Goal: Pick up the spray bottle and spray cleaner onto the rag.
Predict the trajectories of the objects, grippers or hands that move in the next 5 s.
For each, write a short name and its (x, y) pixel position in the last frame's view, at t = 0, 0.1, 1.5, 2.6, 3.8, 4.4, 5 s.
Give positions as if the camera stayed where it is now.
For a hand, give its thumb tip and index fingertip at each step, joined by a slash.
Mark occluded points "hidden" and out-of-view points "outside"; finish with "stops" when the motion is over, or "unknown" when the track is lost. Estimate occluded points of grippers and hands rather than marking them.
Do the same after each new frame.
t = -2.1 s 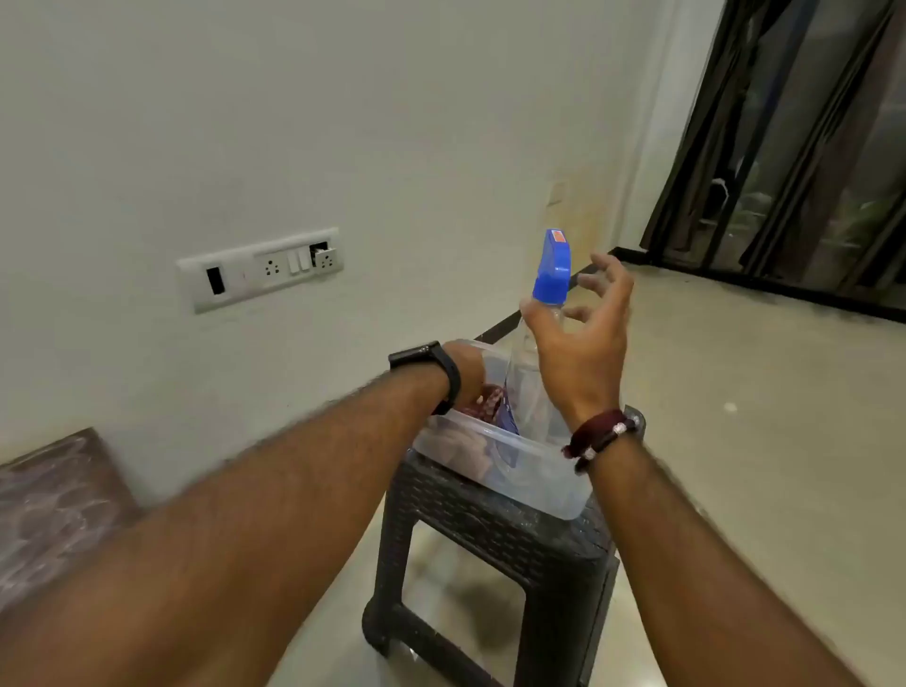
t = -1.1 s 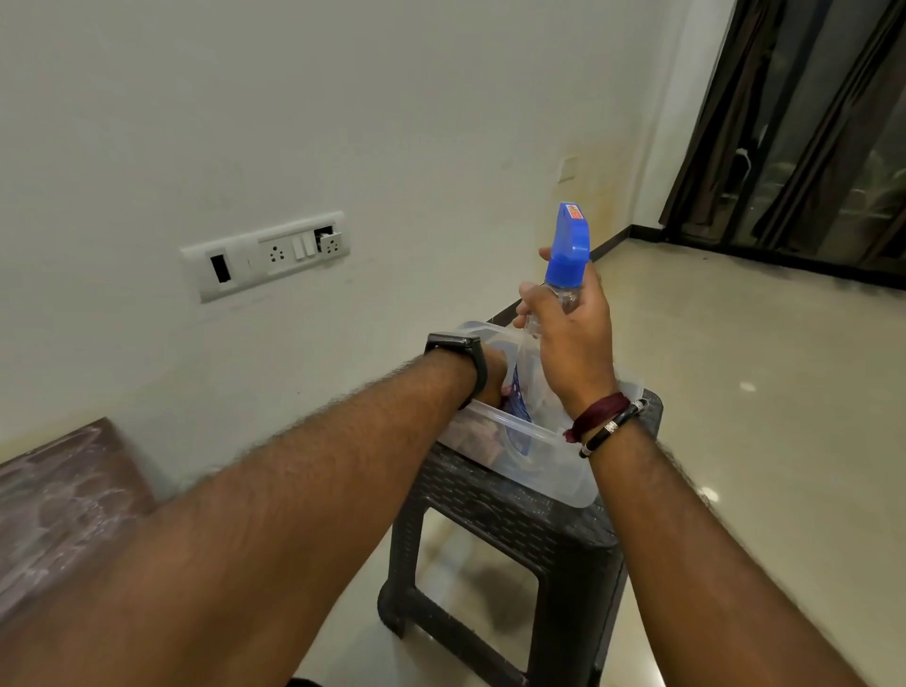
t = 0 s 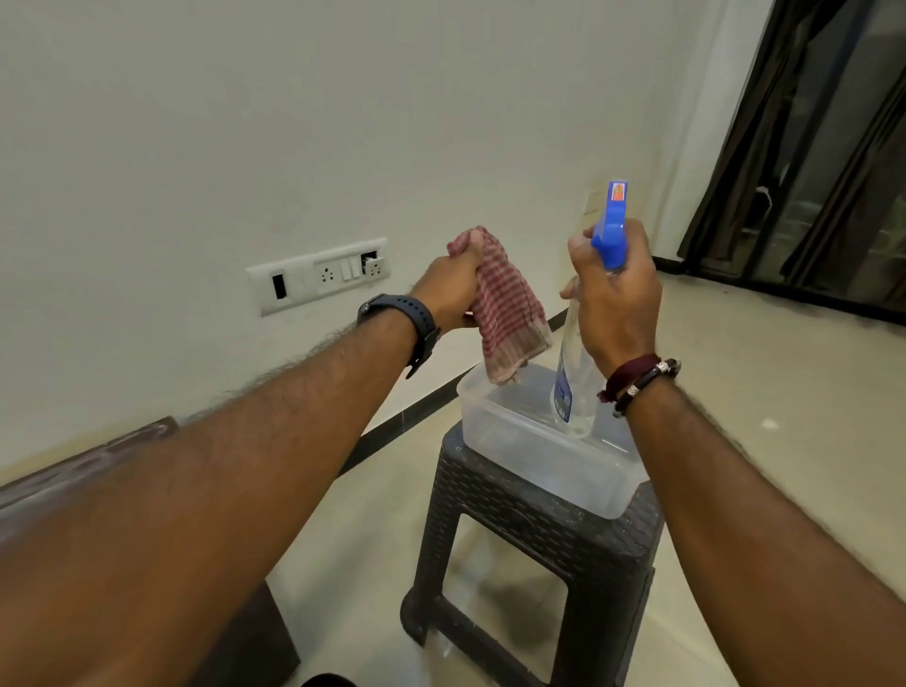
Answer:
clear spray bottle with blue nozzle: (586, 319) (578, 304) outside outside outside outside (6, 502)
red checkered rag: (503, 302) (500, 281) outside outside outside outside outside
left hand: (478, 229)/(496, 269) (463, 207)/(490, 243) outside outside outside outside outside
right hand: (579, 233)/(590, 240) (571, 206)/(583, 215) outside outside outside outside outside

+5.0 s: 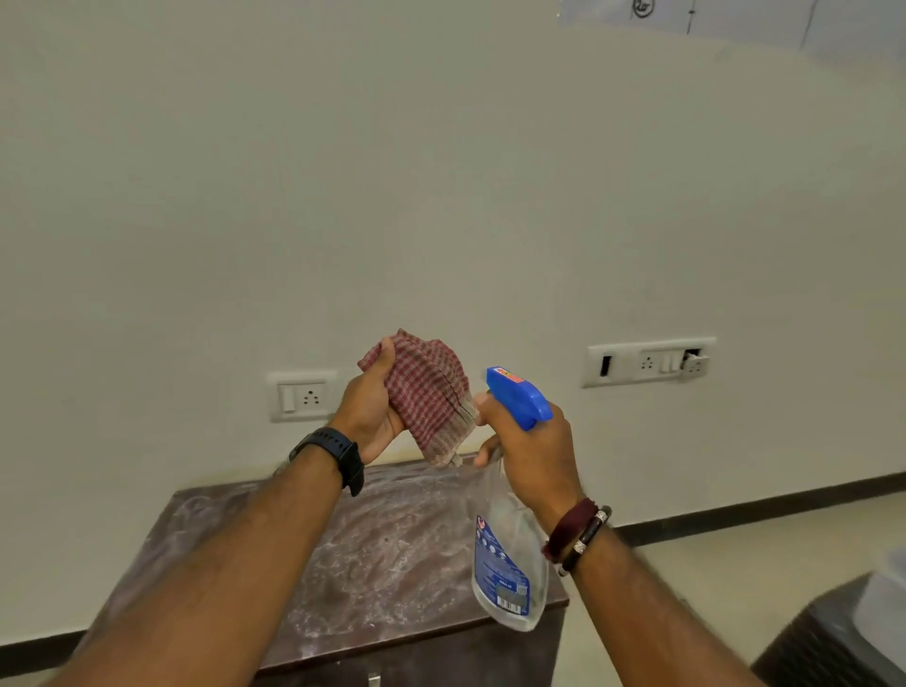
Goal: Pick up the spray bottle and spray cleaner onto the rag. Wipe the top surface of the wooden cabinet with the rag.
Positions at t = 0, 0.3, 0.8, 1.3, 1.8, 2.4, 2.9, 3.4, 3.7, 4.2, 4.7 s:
clear spray bottle with blue nozzle: (508, 510) (652, 480) outside outside outside outside outside hidden hidden hidden hidden
red checkered rag: (428, 391) (522, 397) (704, 377) (894, 417) (869, 451) (838, 434) (707, 418) (508, 419) (463, 434) (454, 426) (448, 467)
left hand: (390, 342)/(421, 354) (486, 346)/(517, 359) (666, 316)/(702, 330) (852, 339)/(895, 364) (833, 375)/(862, 388) (798, 360)/(830, 377) (689, 352)/(707, 361) (497, 369)/(514, 376) (447, 405)/(450, 411) (430, 441)/(430, 431) (408, 466)/(424, 471)
right hand: (479, 395)/(485, 411) (624, 364)/(624, 369) outside outside outside outside (819, 400)/(812, 388) (528, 435)/(521, 430) (486, 441)/(480, 441) (488, 429)/(478, 429) (474, 459)/(464, 460)

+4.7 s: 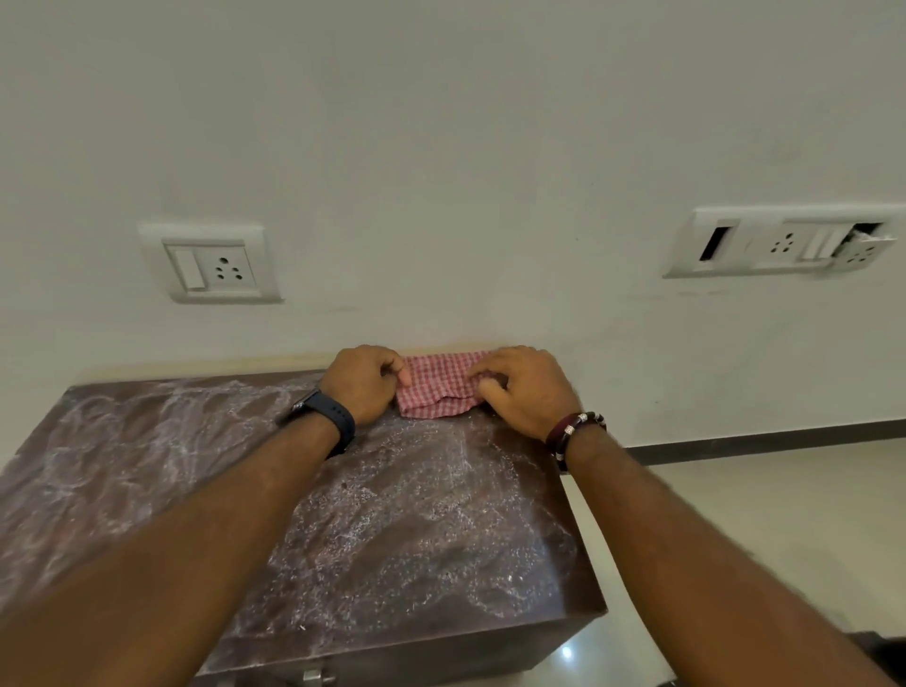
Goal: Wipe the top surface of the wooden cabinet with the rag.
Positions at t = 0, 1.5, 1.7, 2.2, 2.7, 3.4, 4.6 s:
red checkered rag: (443, 384) (465, 386) (465, 382) (468, 383) (445, 404) (466, 440) (488, 488)
left hand: (388, 376)/(408, 386) (332, 422)/(319, 380) (332, 422)/(319, 381) (333, 421)/(318, 380) (334, 421)/(318, 379) (333, 421)/(318, 380) (324, 469)/(310, 425)
right hand: (483, 377)/(468, 374) (444, 401)/(439, 369) (446, 400)/(449, 364) (461, 386)/(460, 362) (422, 415)/(410, 383) (440, 452)/(435, 413) (459, 502)/(450, 456)

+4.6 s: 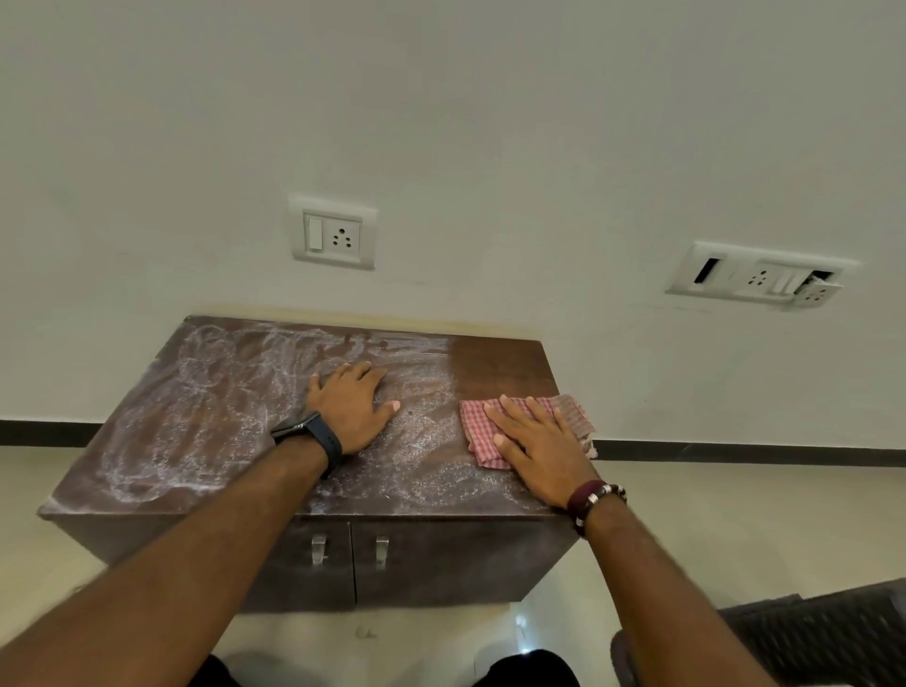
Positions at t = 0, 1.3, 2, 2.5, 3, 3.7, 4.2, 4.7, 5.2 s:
red checkered rag: (520, 428) (537, 482) (476, 499) (456, 476) (430, 473) (426, 431) (432, 408) (433, 389) (429, 377)
left hand: (398, 399)/(384, 368) (372, 421)/(359, 382) (347, 424)/(338, 385) (328, 425)/(315, 385) (311, 420)/(298, 384) (314, 409)/(303, 375) (321, 395)/(309, 360) (323, 385)/(311, 357) (312, 377)/(308, 354)
right hand: (498, 434)/(491, 403) (511, 490)/(506, 447) (447, 506)/(444, 461) (418, 477)/(419, 436) (393, 479)/(395, 436) (391, 436)/(394, 399) (399, 412)/(402, 381) (402, 392)/(405, 363) (399, 378)/(404, 350)

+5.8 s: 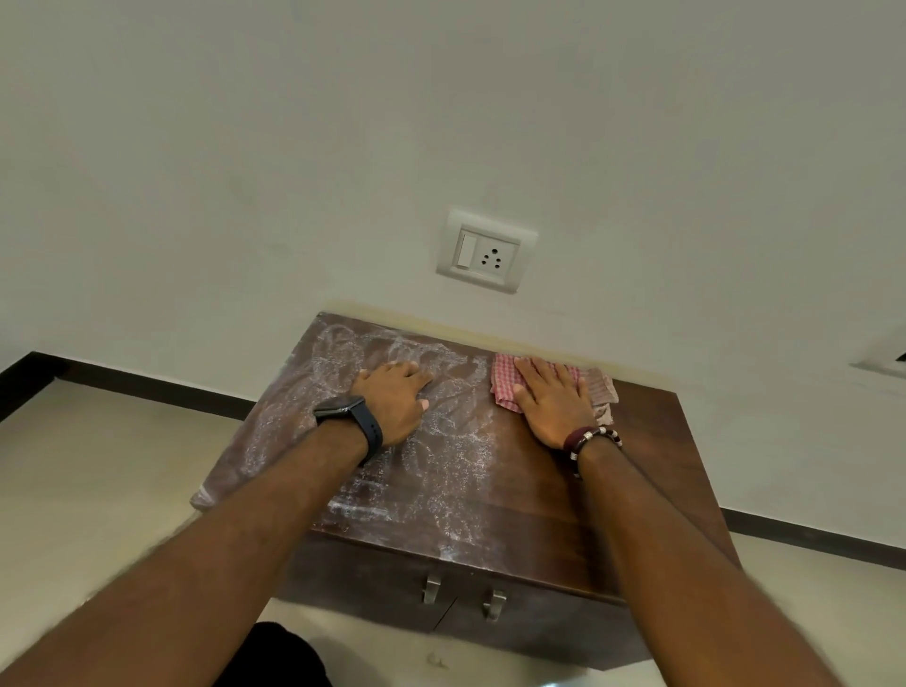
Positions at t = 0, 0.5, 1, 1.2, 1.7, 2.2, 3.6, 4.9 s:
red checkered rag: (548, 390) (540, 382) (495, 379) (482, 374) (485, 389) (485, 419) (457, 518) (407, 538)
left hand: (425, 398)/(426, 375) (427, 393)/(427, 375) (427, 392)/(428, 375) (425, 393)/(427, 375) (415, 389)/(425, 372) (377, 397)/(382, 387) (364, 435)/(371, 412) (324, 430)/(334, 402)
right hand: (518, 385)/(520, 359) (512, 378)/(518, 354) (468, 380)/(472, 354) (456, 375)/(462, 349) (454, 392)/(460, 364) (452, 424)/(459, 391) (424, 532)/(427, 477) (373, 541)/(378, 485)

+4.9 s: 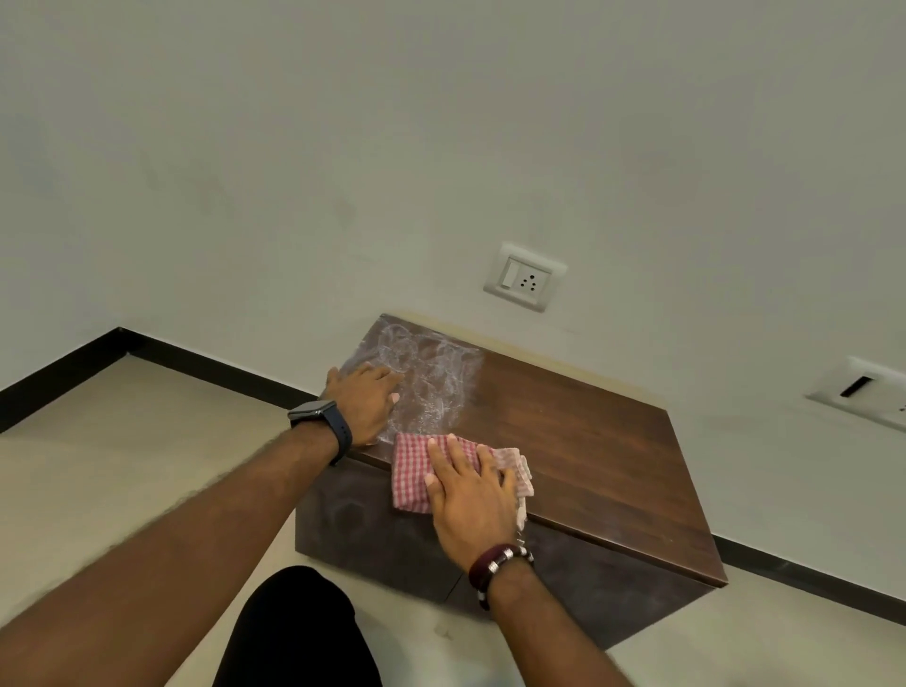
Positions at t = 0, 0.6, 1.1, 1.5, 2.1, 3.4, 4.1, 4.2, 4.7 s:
red checkered rag: (456, 475) (444, 435) (443, 421) (445, 396) (447, 377) (437, 347) (402, 330) (403, 330) (401, 339)
left hand: (394, 393)/(400, 376) (373, 383)/(384, 360) (372, 374)/(380, 353) (373, 369)/(380, 351) (377, 357)/(379, 344) (363, 350)/(381, 350) (367, 352)/(384, 349) (367, 352)/(383, 348) (358, 342)/(360, 351)
right hand: (432, 471)/(434, 435) (419, 432)/(423, 403) (422, 419)/(423, 393) (422, 393)/(424, 371) (427, 374)/(429, 354) (415, 345)/(423, 330) (384, 330)/(385, 318) (386, 328)/(388, 317) (380, 341)/(381, 327)

